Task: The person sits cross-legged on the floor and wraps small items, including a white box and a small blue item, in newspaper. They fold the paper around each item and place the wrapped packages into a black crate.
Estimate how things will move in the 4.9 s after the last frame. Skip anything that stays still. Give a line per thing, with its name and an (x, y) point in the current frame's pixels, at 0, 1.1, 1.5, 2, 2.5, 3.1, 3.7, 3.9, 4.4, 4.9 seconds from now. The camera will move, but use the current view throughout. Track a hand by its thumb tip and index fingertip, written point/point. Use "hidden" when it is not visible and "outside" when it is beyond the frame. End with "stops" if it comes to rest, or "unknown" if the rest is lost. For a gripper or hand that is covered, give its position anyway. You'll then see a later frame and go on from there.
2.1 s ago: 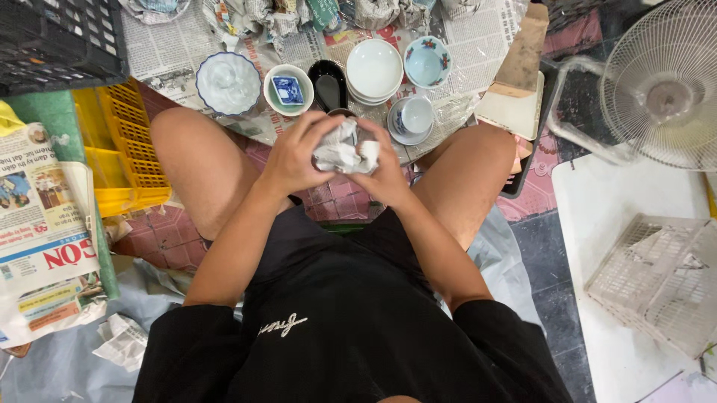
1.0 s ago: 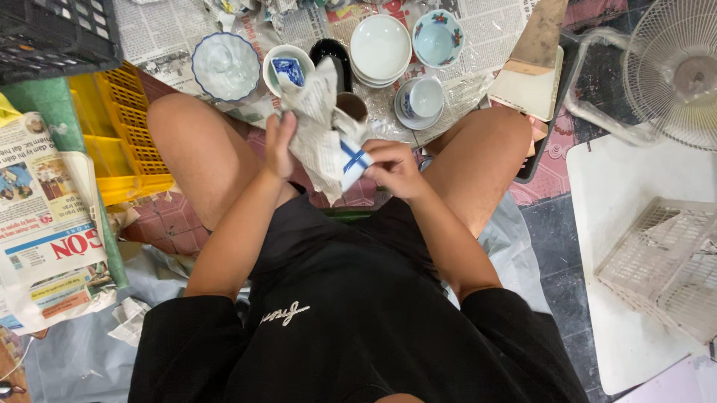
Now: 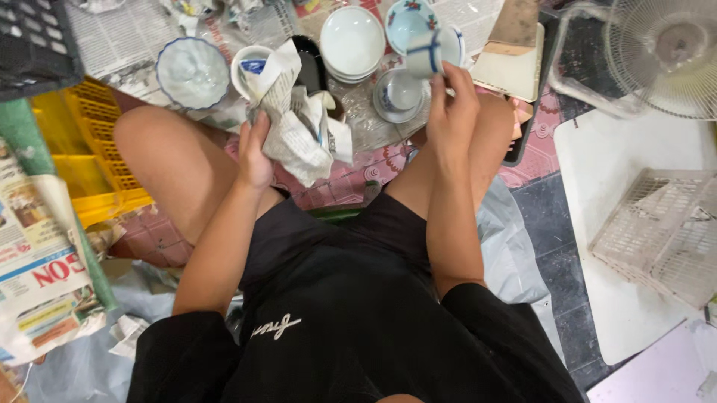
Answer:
newspaper sheet: (298, 121) (325, 140) (330, 124) (320, 142) (342, 149) (335, 147) (338, 140) (327, 144) (316, 119) (353, 115)
white cup with blue stripes: (434, 53) (425, 22) (405, 26) stops
left hand: (262, 115)/(280, 100) (293, 133)/(301, 111) (307, 160)/(303, 97) (246, 142)/(294, 97) (325, 159)/(330, 117) (308, 134)/(316, 126) (298, 129)/(294, 113) (282, 117)/(283, 103) (267, 108)/(268, 101) (336, 159)/(329, 148)
right hand: (434, 76)/(437, 61) (405, 53)/(412, 36) (356, 140)/(361, 81) (369, 129)/(367, 111) (379, 109)/(382, 98) (347, 133)/(368, 86) (368, 110)/(368, 103) (365, 115)/(365, 101) (351, 132)/(353, 109) (394, 92)/(391, 94)

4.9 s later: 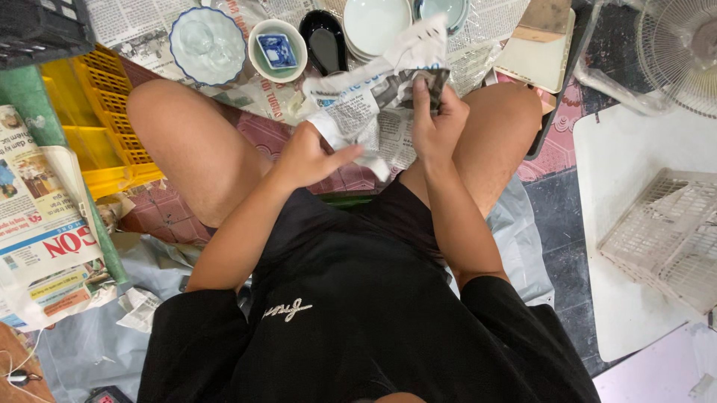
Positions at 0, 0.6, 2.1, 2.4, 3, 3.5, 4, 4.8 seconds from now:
newspaper sheet: (375, 103) (376, 97) (364, 116) (379, 108) (399, 115) (395, 105) (411, 117) (354, 121)
left hand: (354, 149)/(347, 137) (346, 136)/(342, 132) (342, 137)/(333, 118) (330, 117)/(327, 118) (321, 108)/(309, 120) (323, 108)/(319, 111) (320, 113)/(315, 115) (305, 110)/(310, 96)
right hand: (420, 82)/(416, 83) (428, 76)/(422, 84) (412, 87)/(410, 89) (430, 85)/(429, 77) (439, 89)/(441, 73) (455, 77)/(448, 63) (431, 91)/(452, 70) (389, 113)/(392, 104)

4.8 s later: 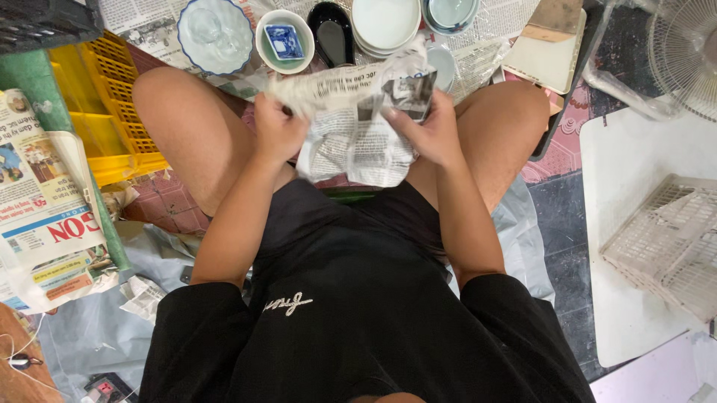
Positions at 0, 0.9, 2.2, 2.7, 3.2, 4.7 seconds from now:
newspaper sheet: (361, 118) (355, 125) (355, 122) (346, 133) (358, 141) (354, 110)
left hand: (311, 105)/(316, 91) (309, 107)/(310, 107) (345, 122)/(338, 110) (325, 103)/(321, 93) (348, 123)/(341, 114) (322, 94)/(312, 112)
right hand: (396, 109)/(399, 100) (399, 102)/(399, 101) (374, 115)/(384, 73) (382, 108)/(381, 105) (381, 106)/(373, 102) (395, 96)/(399, 73)

